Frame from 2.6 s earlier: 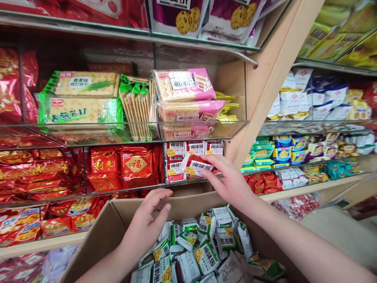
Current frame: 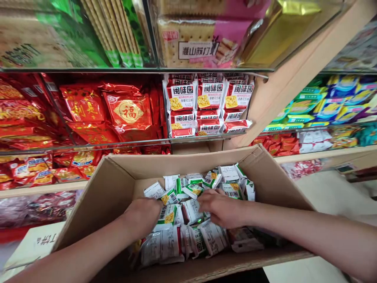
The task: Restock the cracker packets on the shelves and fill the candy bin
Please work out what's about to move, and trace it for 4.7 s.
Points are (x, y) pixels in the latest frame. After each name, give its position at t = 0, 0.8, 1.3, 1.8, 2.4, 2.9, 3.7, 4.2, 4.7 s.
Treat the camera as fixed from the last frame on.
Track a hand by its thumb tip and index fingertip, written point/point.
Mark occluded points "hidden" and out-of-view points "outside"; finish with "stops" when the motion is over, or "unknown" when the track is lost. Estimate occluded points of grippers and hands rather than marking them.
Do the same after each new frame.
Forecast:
red and white cracker packet: hidden (183, 195) (181, 170) (185, 158) (200, 113) (197, 80) (183, 76) (177, 81) (174, 82)
left hand: (157, 216)/(159, 218) (176, 204)/(184, 185) (184, 172)/(181, 166) (194, 170)/(187, 159) (195, 109)/(201, 107) (177, 89)/(178, 87) (186, 123)/(184, 91) (184, 114)/(179, 84) (185, 121)/(181, 95)
right hand: (212, 218)/(201, 215) (191, 212)/(180, 183) (189, 178)/(186, 160) (198, 173)/(202, 159) (224, 121)/(206, 115) (210, 94)/(199, 93) (201, 89)/(190, 89) (191, 94)/(181, 81) (173, 105)/(184, 82)

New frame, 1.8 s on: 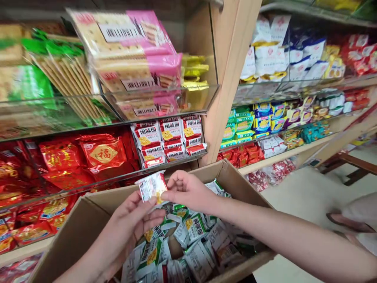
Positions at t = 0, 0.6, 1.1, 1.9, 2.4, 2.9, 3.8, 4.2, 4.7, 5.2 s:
red and white cracker packet: (153, 189) (158, 153) (155, 130) (146, 129) (143, 131) (142, 132) hidden hidden hidden hidden
left hand: (159, 198)/(158, 189) (155, 151)/(160, 148) (140, 140)/(143, 137) (154, 160)/(149, 137) (152, 153)/(146, 132) (154, 157)/(150, 138) (160, 163)/(149, 143) stops
right hand: (161, 200)/(168, 187) (172, 158)/(163, 154) (166, 138)/(160, 137) (159, 136)/(154, 135) (153, 139)/(147, 131) (141, 149)/(149, 130) (131, 137)/(145, 129) (125, 137)/(137, 132) (114, 132)/(127, 128) (110, 129)/(126, 122)

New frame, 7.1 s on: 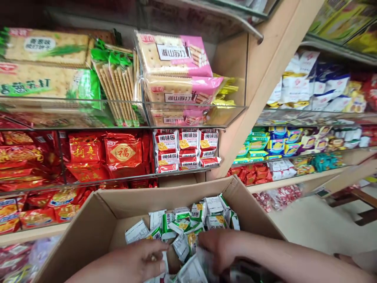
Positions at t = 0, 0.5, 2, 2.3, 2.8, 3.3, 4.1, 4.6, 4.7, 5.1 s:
red and white cracker packet: hidden (188, 211) (174, 135) (170, 133) (166, 138) (165, 138) hidden hidden hidden hidden
red and white cracker packet: hidden hidden hidden hidden outside outside outside outside outside (130, 267)
left hand: (166, 264)/(169, 249) (185, 205)/(190, 199) (174, 165)/(172, 142) (175, 169)/(172, 145) (175, 164)/(173, 142) (173, 164)/(170, 146) (170, 165)/(167, 147) (166, 169)/(167, 150) (162, 175)/(167, 158) unknown
right hand: (220, 265)/(204, 244) (207, 216)/(193, 203) (184, 144)/(180, 147) (177, 142)/(174, 141) (175, 148)/(170, 135) (172, 143)/(172, 130) (155, 138)/(169, 133) (154, 148)/(166, 134) (161, 166)/(166, 151) (200, 274)/(197, 268)

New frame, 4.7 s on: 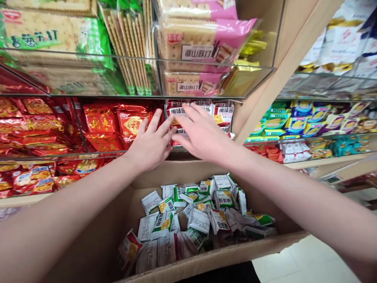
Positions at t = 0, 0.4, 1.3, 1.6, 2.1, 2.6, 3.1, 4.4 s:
red and white cracker packet: (129, 250) (150, 228) (184, 190) (190, 182) (181, 181) (189, 163) (233, 102) (231, 98)
right hand: (173, 135)/(176, 122) (207, 230)/(205, 227) (190, 194)/(183, 183) (190, 191)/(191, 175) (188, 178)/(187, 167) (200, 176)/(192, 167) (231, 120)/(225, 109) (220, 115)/(213, 105)

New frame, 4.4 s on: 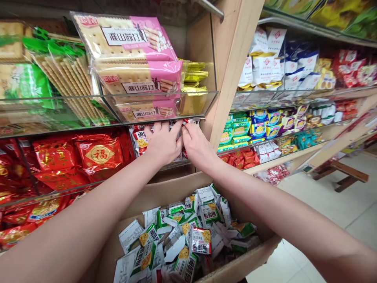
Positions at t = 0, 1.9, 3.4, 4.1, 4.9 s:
red and white cracker packet: (200, 241) (173, 218) (166, 128) hidden hidden
left hand: (182, 135)/(181, 121) (166, 219)/(172, 215) (163, 138)/(156, 123) (159, 138)/(155, 123) unknown
right hand: (186, 137)/(180, 127) (170, 240)/(179, 214) (167, 133)/(164, 128) (162, 134)/(159, 125) (215, 255)/(212, 252)

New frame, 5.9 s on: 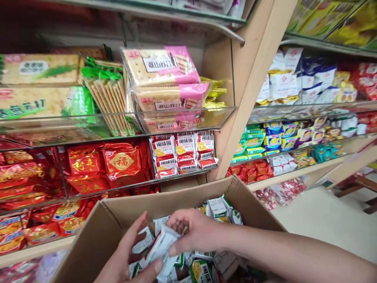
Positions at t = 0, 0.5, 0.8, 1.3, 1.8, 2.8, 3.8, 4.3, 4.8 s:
red and white cracker packet: (163, 250) (175, 209) (177, 201) (190, 142) (186, 138) (187, 142) stops
left hand: (156, 246)/(149, 215) (181, 211)/(162, 184) (180, 200)/(168, 190) (176, 161)/(173, 142) (180, 146)/(179, 135) (176, 166)/(179, 150) (202, 168)/(204, 149) (195, 169)/(197, 151) (186, 175)/(188, 157)
right hand: (167, 265)/(165, 241) (190, 218)/(188, 189) (186, 224)/(187, 197) (197, 152)/(194, 141) (191, 141)/(194, 141) (221, 155)/(218, 152) (220, 163)/(213, 156) (222, 165)/(212, 153) (221, 167)/(211, 154)

